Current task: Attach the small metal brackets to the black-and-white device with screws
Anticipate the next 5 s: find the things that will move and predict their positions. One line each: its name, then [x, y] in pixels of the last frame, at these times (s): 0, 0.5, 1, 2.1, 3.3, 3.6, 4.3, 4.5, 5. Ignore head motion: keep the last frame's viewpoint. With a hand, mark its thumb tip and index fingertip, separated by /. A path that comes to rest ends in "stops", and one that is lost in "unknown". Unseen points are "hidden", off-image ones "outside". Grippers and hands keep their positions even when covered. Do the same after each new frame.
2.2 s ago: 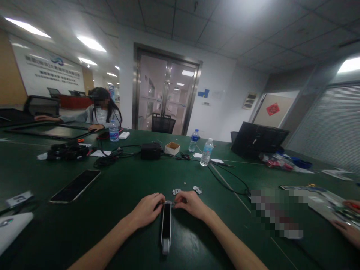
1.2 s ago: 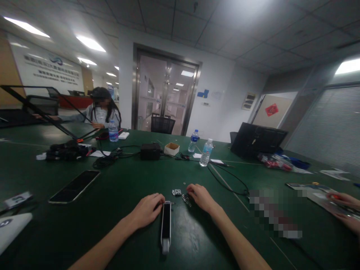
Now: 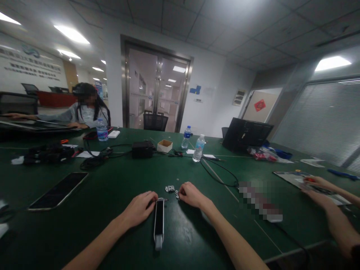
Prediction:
right hand: [180, 194]/[180, 195] [180, 195]/[180, 197] [182, 195]/[179, 195] [181, 198]/[181, 198] [169, 203]/[166, 200] [167, 202]/[166, 198] [184, 194]/[181, 194] [185, 194]/[183, 193] [188, 192]/[184, 191]

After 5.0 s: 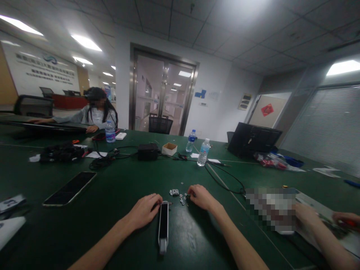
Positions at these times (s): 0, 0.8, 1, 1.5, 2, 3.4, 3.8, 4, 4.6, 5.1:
right hand: [193, 196]/[188, 195] [191, 197]/[188, 197] [190, 198]/[188, 199] [190, 199]/[190, 200] [189, 203]/[189, 203] [173, 207]/[172, 203] stops

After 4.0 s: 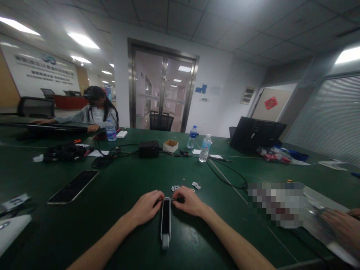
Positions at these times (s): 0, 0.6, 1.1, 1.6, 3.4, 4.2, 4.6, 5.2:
black-and-white device: [165, 221] [165, 221] [166, 221] [166, 221] [164, 213] [165, 224] stops
left hand: [161, 202]/[165, 202] [161, 202]/[164, 203] [161, 202]/[164, 202] [161, 202]/[165, 202] [176, 200]/[177, 204] [169, 199]/[171, 201] [167, 201]/[169, 198] [159, 204]/[160, 202]
right hand: [175, 203]/[174, 200] [174, 203]/[173, 200] [174, 202]/[173, 200] [175, 201]/[174, 197] [188, 192]/[188, 193] [172, 196]/[172, 197] [172, 199]/[174, 195] [180, 203]/[179, 204]

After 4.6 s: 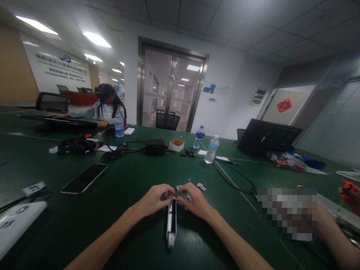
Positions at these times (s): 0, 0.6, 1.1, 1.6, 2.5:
left hand: [172, 199]/[174, 196] [164, 201]/[165, 200] stops
right hand: [177, 197]/[179, 194] [184, 203]/[183, 203] [182, 202]/[182, 204] [183, 199]/[183, 200] [193, 196]/[192, 196]

